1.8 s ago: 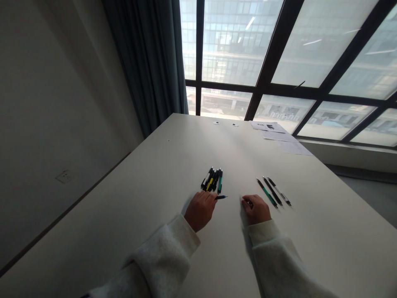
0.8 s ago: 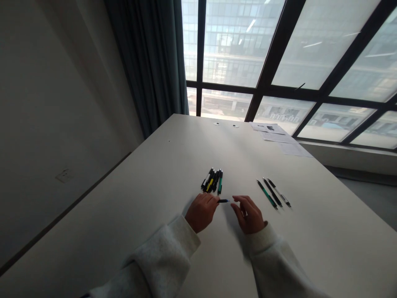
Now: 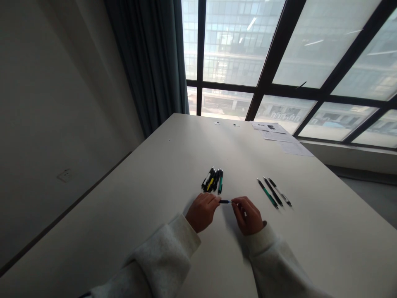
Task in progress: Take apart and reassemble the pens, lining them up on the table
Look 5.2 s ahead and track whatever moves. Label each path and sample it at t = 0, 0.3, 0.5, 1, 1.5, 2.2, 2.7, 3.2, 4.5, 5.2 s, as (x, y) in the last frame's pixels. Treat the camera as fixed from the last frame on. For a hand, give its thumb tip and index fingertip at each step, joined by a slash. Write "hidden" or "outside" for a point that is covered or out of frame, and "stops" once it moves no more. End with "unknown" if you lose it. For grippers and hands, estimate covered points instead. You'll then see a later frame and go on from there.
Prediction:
blue pen with dark grip: (211, 199) (211, 200) (211, 200) (208, 200) (203, 201) (199, 202) (198, 205) stops
left hand: (219, 204)/(222, 200) (219, 204)/(222, 201) (219, 204)/(223, 200) (222, 208)/(221, 204) (219, 205)/(216, 206) (215, 203)/(217, 205) (216, 202)/(217, 204) (217, 203)/(215, 206) (218, 203)/(214, 207) (221, 206)/(218, 208)
right hand: (235, 205)/(232, 203) (236, 204)/(234, 205) (236, 204)/(234, 206) (232, 208)/(229, 207) (231, 208)/(229, 208) (234, 207)/(231, 207) (250, 195)/(246, 198) (238, 204)/(235, 202) (237, 205)/(236, 207) (229, 207)/(229, 201)

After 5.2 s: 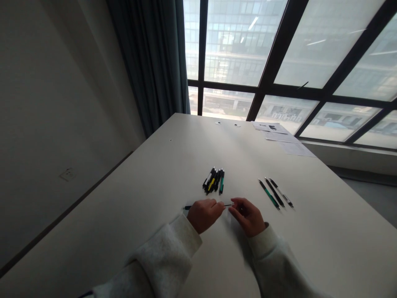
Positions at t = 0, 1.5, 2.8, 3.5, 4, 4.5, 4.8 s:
blue pen with dark grip: (202, 207) (202, 207) (213, 209) (213, 210) (216, 213) stops
left hand: (223, 207)/(220, 209) (223, 209)/(216, 213) (220, 219)/(232, 218) (219, 224)/(236, 222) (216, 212)/(226, 209) (218, 206)/(222, 205) (219, 208)/(221, 205)
right hand: (231, 208)/(231, 202) (235, 214)/(232, 217) (253, 197)/(253, 203) (254, 196)/(255, 205) stops

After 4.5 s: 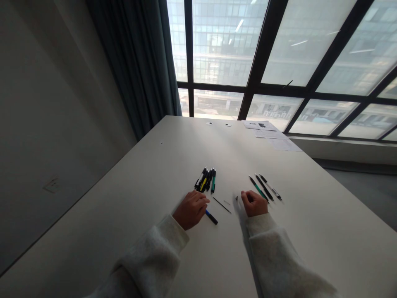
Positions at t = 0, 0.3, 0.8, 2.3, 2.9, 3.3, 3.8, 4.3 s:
blue pen with dark grip: (207, 212) (207, 212) (206, 211) (194, 194) (199, 198) (204, 202) stops
thin ink refill: (222, 205) (222, 205) (222, 205) (224, 195) (221, 200) hidden hidden hidden
left hand: (206, 205)/(211, 203) (208, 206)/(210, 203) (211, 214)/(210, 206) (201, 196)/(203, 194) (207, 200)/(211, 200) (213, 206)/(216, 205) (209, 202)/(214, 198) (208, 201)/(215, 198)
right hand: (243, 191)/(245, 202) (243, 191)/(245, 201) (240, 194)/(241, 201) (236, 201)/(229, 197) (233, 204)/(225, 200) (225, 209)/(220, 202) (227, 205)/(224, 198) (230, 205)/(227, 201)

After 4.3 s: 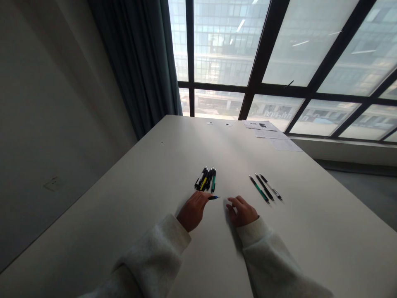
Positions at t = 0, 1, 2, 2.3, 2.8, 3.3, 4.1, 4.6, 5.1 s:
silver cone pen tip: (237, 197) (237, 197) (237, 197) (237, 197) (237, 197) (236, 197) (225, 203) stops
left hand: (208, 201)/(214, 197) (212, 203)/(215, 201) (213, 205)/(217, 203) stops
right hand: (230, 204)/(227, 200) (231, 204)/(226, 200) (226, 206)/(222, 203) (226, 206)/(222, 198) (226, 207)/(222, 202) (236, 199)/(234, 198) (225, 205)/(225, 203) stops

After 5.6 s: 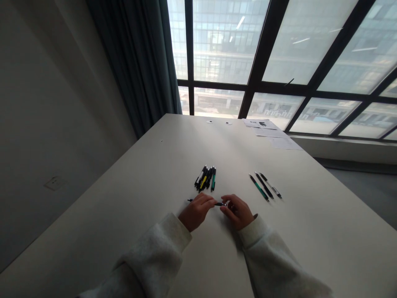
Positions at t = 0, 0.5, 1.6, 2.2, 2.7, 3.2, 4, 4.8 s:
blue pen with dark grip: (207, 202) (208, 203) (208, 202) (212, 195) (212, 195) (222, 169) (228, 175) (245, 167)
left hand: (214, 205)/(220, 204) (214, 206)/(219, 205) (215, 206)/(219, 206) (210, 197)/(208, 187) (195, 181)/(205, 188) (200, 168)/(211, 166) (196, 164)/(210, 165) (211, 165)/(216, 160)
right hand: (222, 206)/(222, 204) (222, 205)/(223, 209) (223, 204)/(223, 213) (227, 201)/(226, 208) (224, 203)/(226, 204) (245, 169)/(240, 168) (229, 172)/(224, 174) (247, 160)/(240, 163)

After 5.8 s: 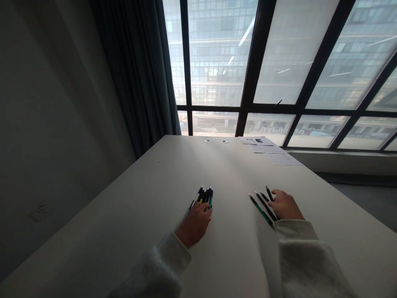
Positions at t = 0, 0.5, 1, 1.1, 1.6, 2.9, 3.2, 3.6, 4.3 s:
blue pen with dark grip: (273, 201) (284, 198) (275, 204) (275, 204) (273, 204) hidden hidden hidden hidden
green pen with dark grip: (210, 202) (210, 202) (210, 202) (210, 202) (210, 206) (219, 188) (218, 187) (218, 188) (220, 193)
left hand: (209, 218)/(215, 212) (209, 219)/(215, 215) (210, 219)/(214, 215) (210, 220)/(214, 215) (212, 223)/(211, 218) (183, 184)/(187, 180) (183, 186)/(186, 183) (183, 187)/(184, 186) (183, 186)/(183, 202)
right hand: (271, 202)/(271, 194) (282, 200)/(280, 194) (272, 204)/(268, 202) (273, 203)/(269, 201) (273, 201)/(272, 199) (253, 192)/(253, 184) (256, 191)/(254, 181) (256, 193)/(254, 185) (255, 189)/(252, 205)

